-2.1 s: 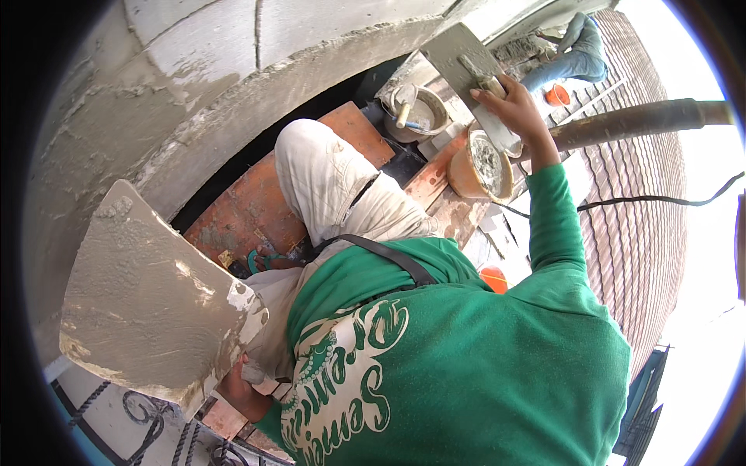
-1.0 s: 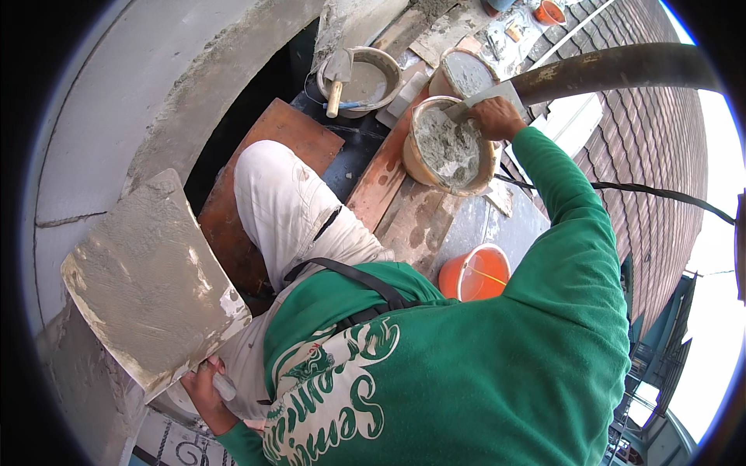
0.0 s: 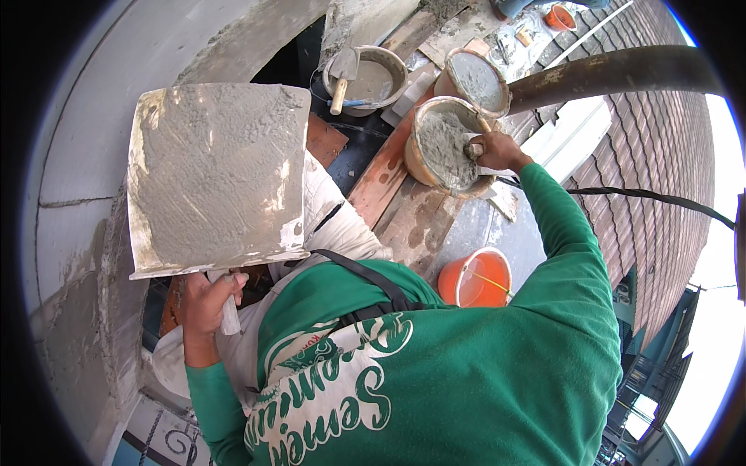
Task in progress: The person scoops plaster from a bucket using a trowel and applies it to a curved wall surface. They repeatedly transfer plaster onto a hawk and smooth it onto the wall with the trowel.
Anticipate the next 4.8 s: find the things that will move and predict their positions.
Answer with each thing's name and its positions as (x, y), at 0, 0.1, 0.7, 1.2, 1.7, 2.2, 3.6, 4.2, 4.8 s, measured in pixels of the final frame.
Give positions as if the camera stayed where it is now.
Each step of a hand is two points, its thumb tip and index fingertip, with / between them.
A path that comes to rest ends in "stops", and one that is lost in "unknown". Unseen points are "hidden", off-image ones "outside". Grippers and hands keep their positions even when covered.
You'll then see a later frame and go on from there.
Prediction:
square plastering hawk: (218, 177) (243, 155) (345, 102) (342, 138) (188, 260) (184, 382) hidden outside outside
rectangular steel plastering trowel: (469, 149) (473, 149) (485, 157) (477, 121) (185, 224) (134, 405) hidden hidden hidden
left hand: (237, 277)/(233, 255) (254, 258)/(248, 232) (349, 173)/(346, 163) (356, 209)/(356, 206) (247, 321)/(240, 297) (248, 419)/(233, 401) outside outside outside
right hand: (482, 161)/(471, 146) (486, 161)/(475, 145) (505, 172)/(497, 157) (505, 140)/(496, 119) (266, 256)/(198, 239) (137, 427)/(140, 403) unknown

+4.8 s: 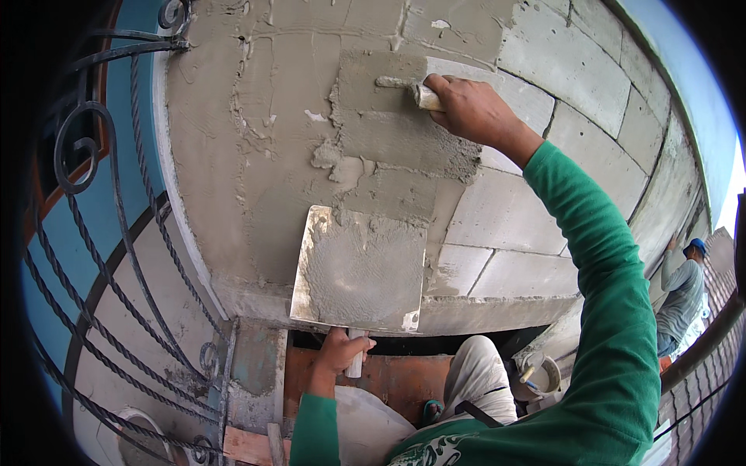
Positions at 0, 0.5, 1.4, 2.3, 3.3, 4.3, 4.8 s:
square plastering hawk: (361, 270) (366, 265) (400, 301) (594, 364) (575, 346) (552, 342) (552, 344)
rectangular steel plastering trowel: (414, 89) outside (592, 105) (613, 355) (615, 400) (597, 406) (598, 402)
left hand: (371, 343)/(366, 333) (376, 344)/(372, 335) (396, 374)/(396, 365) (582, 371)/(583, 375) (563, 355)/(561, 355) (540, 355)/(538, 353) (540, 356)/(537, 354)
right hand: (436, 110)/(437, 89) outside (593, 112)/(593, 117) (614, 367)/(620, 362) (611, 400)/(613, 400) (599, 409)/(598, 406) (597, 405)/(595, 403)

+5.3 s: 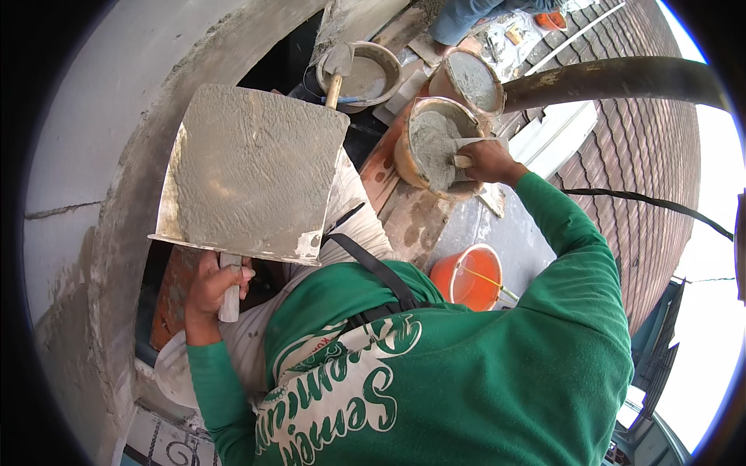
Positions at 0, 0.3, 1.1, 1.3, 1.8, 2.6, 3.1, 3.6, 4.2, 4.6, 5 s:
square plastering hawk: (253, 174) (261, 157) (331, 109) (339, 101) (347, 129) (186, 248) (180, 287) (171, 270) (166, 239) (169, 234) (176, 232)
rectangular steel plastering trowel: (464, 160) (466, 143) (477, 148) (481, 145) (472, 105) (117, 94) (100, 225) (113, 217) (105, 153) (306, 38) (439, 133)
left hand: (241, 270)/(243, 241) (254, 260)/(252, 233) (332, 198)/(326, 167) (345, 183)/(340, 159) (350, 214)/(354, 188) (252, 342)/(241, 324) (239, 354)/(229, 338) (236, 347)/(231, 341) (219, 320)/(215, 315) (217, 317)/(213, 307) (224, 320)/(219, 307)
right hand: (472, 169)/(462, 157) (464, 162)/(454, 152) (489, 157)/(478, 141) (499, 157)/(491, 138) (503, 122)/(490, 97) (143, 214)/(134, 191) (140, 272)/(115, 252) (152, 241)/(123, 228) (144, 175)/(107, 155) (308, 85)/(328, 54) (457, 122)/(446, 128)

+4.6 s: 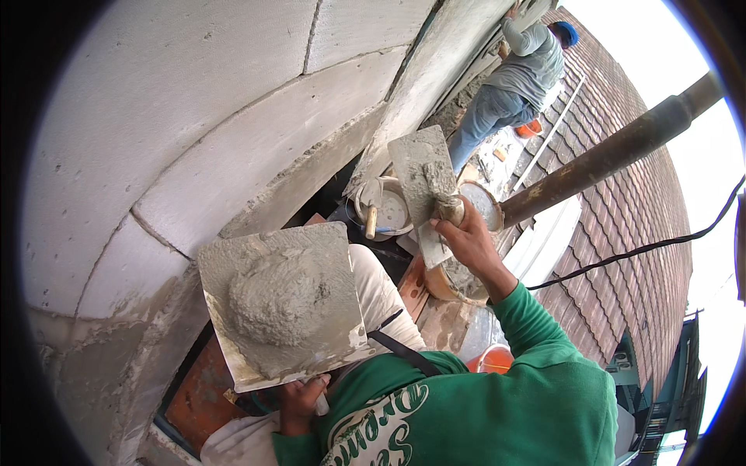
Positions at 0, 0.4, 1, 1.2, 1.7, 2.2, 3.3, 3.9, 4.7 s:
square plastering hawk: (283, 304) (301, 302) (305, 307) (294, 328) (275, 384) outside hidden hidden hidden
rectangular steel plastering trowel: (431, 192) (478, 252) (476, 260) (478, 260) (376, 411) outside hidden hidden hidden
left hand: (321, 378)/(316, 370) (335, 377)/(329, 368) (342, 388)/(337, 378) (332, 402)/(329, 399) (335, 445)/(330, 436) outside outside outside outside
right hand: (435, 221)/(440, 204) (489, 243)/(483, 248) (496, 237)/(483, 248) (504, 243)/(480, 245) (421, 414)/(389, 408) outside unknown

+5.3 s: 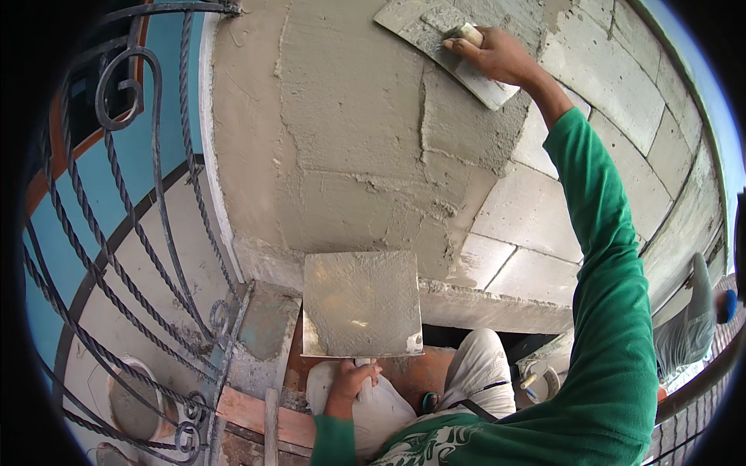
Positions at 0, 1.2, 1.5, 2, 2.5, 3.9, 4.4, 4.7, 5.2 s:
square plastering hawk: (361, 304) (415, 296) (465, 311) (532, 321) (535, 324) (524, 317) (516, 317) (516, 322) (526, 317)
rectangular steel plastering trowel: (449, 41) (601, 274) (618, 395) (617, 405) (615, 391) (617, 388) (610, 395) (611, 397) (606, 403)
left hand: (374, 371)/(373, 359) (420, 356)/(420, 347) (454, 364)/(456, 356) (525, 355)/(525, 350) (528, 356)/(527, 350) (518, 343)/(520, 337) (512, 342)/(514, 339) (508, 346)/(509, 343) (518, 347)/(518, 338)
right hand: (448, 43)/(466, 48) (600, 299)/(606, 294) (615, 397)/(618, 395) (611, 409)/(610, 410) (606, 399)/(606, 400) (611, 396)/(612, 397) (603, 401)/(604, 402) (603, 402)/(604, 404) (598, 409)/(598, 411)

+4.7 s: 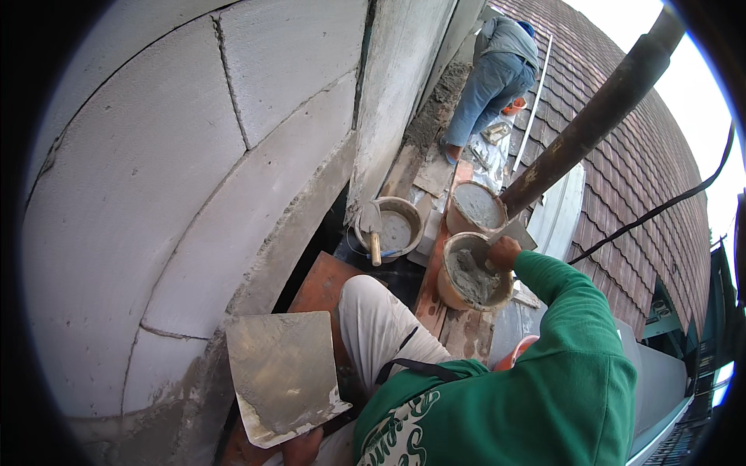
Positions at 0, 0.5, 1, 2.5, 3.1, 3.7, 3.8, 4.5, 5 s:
square plastering hawk: (286, 376) (285, 379) (288, 372) (283, 383) (286, 386) (288, 386) (287, 384) (320, 342) (394, 279)
rectangular steel plastering trowel: (504, 245) (506, 263) (528, 250) (516, 267) (520, 268) (495, 272) (491, 279) (489, 278) (494, 274)
left hand: (321, 431)/(315, 416) (329, 436)/(316, 417) (330, 429)/(317, 418) (321, 417)/(311, 412) (320, 426)/(310, 422) (331, 441)/(320, 429) (331, 437)/(321, 425) (353, 403)/(349, 395) (414, 337)/(402, 324)
right hand: (499, 262)/(501, 261) (502, 282)/(504, 282) (522, 267)/(525, 265) (511, 288)/(509, 282) (512, 290)/(511, 283) (501, 289)/(501, 282) (498, 288)/(499, 282) (495, 284)/(489, 278) (509, 278)/(499, 267)

